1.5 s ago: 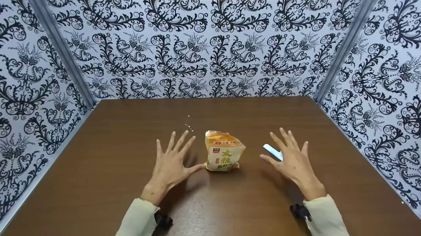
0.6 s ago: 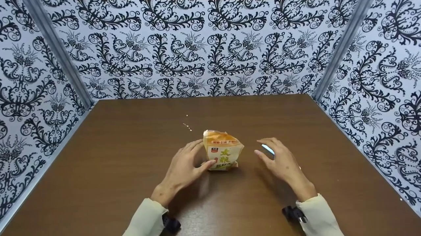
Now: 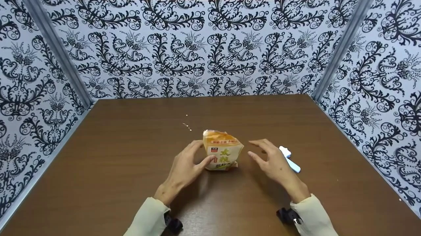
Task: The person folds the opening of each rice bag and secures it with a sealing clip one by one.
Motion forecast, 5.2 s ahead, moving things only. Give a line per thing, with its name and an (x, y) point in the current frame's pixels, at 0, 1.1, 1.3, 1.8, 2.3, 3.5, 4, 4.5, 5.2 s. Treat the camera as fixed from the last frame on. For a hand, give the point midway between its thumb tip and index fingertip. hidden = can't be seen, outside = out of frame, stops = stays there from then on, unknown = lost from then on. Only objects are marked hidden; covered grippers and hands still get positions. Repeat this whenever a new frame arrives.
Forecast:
right hand: (250, 149) (241, 150) (240, 150) (240, 151) (241, 151) (240, 152) (238, 149) stops

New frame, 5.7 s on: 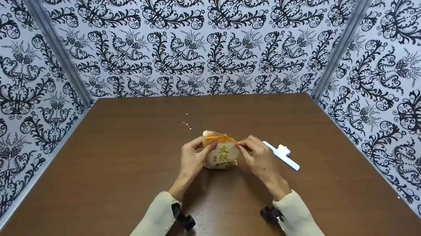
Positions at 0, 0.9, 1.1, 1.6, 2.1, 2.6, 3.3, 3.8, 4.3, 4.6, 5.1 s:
left hand: (217, 145) (220, 142) (221, 141) (223, 140) stops

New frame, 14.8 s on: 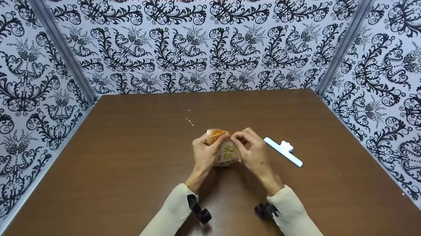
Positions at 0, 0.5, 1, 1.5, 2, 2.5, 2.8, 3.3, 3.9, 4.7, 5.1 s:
right hand: (233, 141) (234, 142) (235, 142) (236, 143) (237, 144) (238, 145) (239, 145) (239, 146) (240, 147) stops

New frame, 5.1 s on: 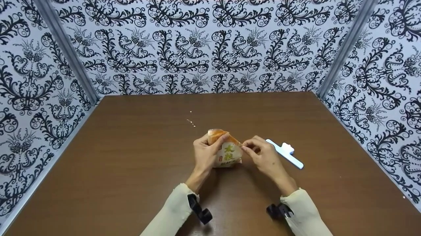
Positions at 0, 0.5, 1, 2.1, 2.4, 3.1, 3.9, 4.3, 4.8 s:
right hand: (243, 149) (244, 150) (245, 150) (246, 151) (245, 151) (256, 144) (282, 145) (286, 151) (286, 152)

